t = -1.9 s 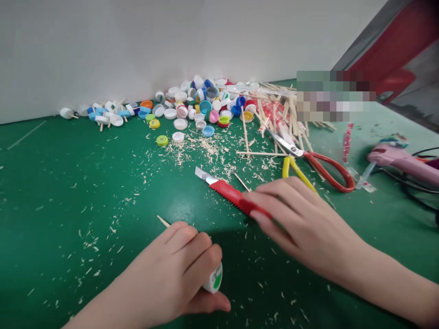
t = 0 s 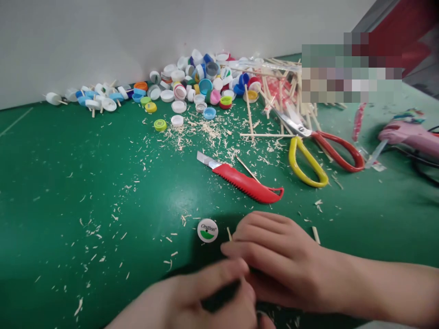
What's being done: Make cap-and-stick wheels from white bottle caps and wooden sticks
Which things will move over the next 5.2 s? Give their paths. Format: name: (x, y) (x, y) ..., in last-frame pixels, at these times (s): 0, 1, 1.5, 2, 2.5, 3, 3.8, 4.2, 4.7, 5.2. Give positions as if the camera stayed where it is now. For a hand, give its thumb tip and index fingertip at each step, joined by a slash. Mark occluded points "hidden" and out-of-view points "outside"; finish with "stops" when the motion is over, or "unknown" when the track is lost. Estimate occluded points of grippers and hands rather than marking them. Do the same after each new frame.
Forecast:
white bottle cap with green label: (207, 230) (210, 231) (210, 238) (211, 242) (214, 251) (223, 289) (202, 238) (204, 251) (208, 258) (207, 252)
sharpened wooden stick: (231, 239) (254, 250) (256, 248) (257, 248) (255, 259) (250, 291) (236, 239) (237, 250) (240, 258) (239, 251)
left hand: (246, 313)/(256, 325) (205, 232)/(211, 219) (206, 236)/(212, 221) (207, 244)/(220, 229) (217, 261)/(222, 231) (230, 300)/(240, 262) (208, 246)/(210, 224) (204, 255)/(214, 236) (213, 266)/(220, 240) (211, 261)/(217, 236)
right hand: (236, 280)/(223, 255) (236, 248)/(231, 253) (235, 245)/(232, 252) (235, 246)/(232, 250) (238, 259)/(252, 274) (259, 310)/(271, 321) (242, 244)/(234, 240) (243, 257)/(238, 257) (247, 269)/(239, 266) (246, 268)/(235, 264)

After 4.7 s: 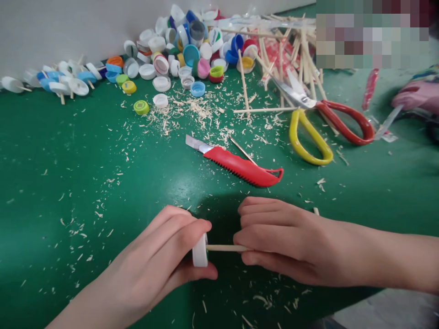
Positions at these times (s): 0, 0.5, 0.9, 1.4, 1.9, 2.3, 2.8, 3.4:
white bottle cap with green label: (200, 250) (199, 243) (199, 244) (201, 240) (202, 242) (198, 249) (203, 247) (208, 250)
sharpened wooden stick: (235, 249) (233, 241) (232, 240) (230, 239) (228, 241) (225, 242) (220, 233) (221, 233)
left hand: (206, 258)/(213, 230) (205, 252)/(210, 226) (208, 254)/(211, 227) (207, 253)/(210, 226) (208, 253)/(213, 228) (207, 259)/(211, 232) (213, 260)/(210, 223) (215, 262)/(211, 227)
right hand: (242, 261)/(234, 257) (241, 260)/(229, 255) (238, 257)/(226, 252) (236, 257)/(222, 253) (234, 256)/(221, 252) (230, 258)/(214, 245) (235, 234)/(220, 231) (230, 234)/(221, 232)

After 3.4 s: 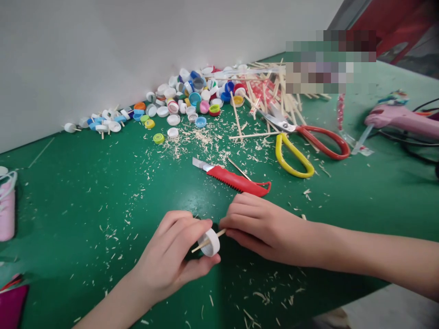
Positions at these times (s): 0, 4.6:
white bottle cap with green label: (210, 242) (178, 209)
sharpened wooden stick: (221, 233) (185, 191)
left hand: (215, 251)/(212, 226) (187, 212)/(181, 202)

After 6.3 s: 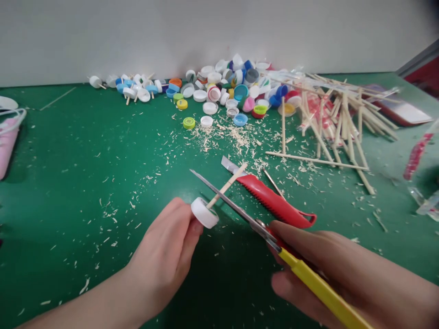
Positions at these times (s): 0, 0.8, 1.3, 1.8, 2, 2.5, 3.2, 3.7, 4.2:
sharpened wooden stick: (223, 190) (207, 198) (181, 221) (183, 217) (184, 216) (181, 210) (184, 209) hidden hidden
scissors with red and yellow handles: hidden (261, 225) (245, 231) (245, 233) (244, 233) (242, 229) (239, 232) (237, 222) (236, 220)
left hand: (195, 215)/(196, 238) (219, 231)/(199, 179) (227, 251)/(183, 208) (227, 271)/(174, 224) (224, 264)/(175, 220) (221, 241)/(180, 210) (197, 218)/(174, 214) (198, 196)/(176, 208) (196, 189)/(176, 206)

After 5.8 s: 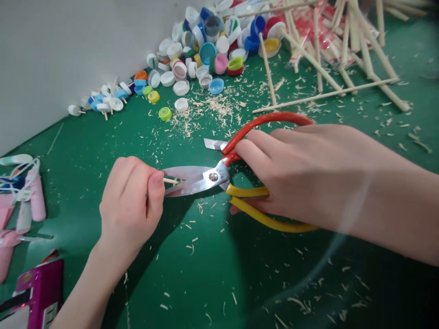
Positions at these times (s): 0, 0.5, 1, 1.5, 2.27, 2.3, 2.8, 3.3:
white bottle cap with green label: hidden (169, 171) (212, 189) (261, 224) hidden hidden hidden hidden
sharpened wooden stick: (169, 181) (149, 167) (182, 181) (218, 213) (221, 260) (221, 261) (221, 242) (222, 231)
scissors with red and yellow handles: (237, 176) (252, 155) (281, 114) stops
left hand: (156, 174)/(162, 194) (131, 150)/(129, 190) (150, 157)/(155, 205) (204, 202)/(209, 207) (221, 236)/(205, 266) (215, 238)/(202, 265) (199, 235)/(204, 243) (210, 235)/(212, 218)

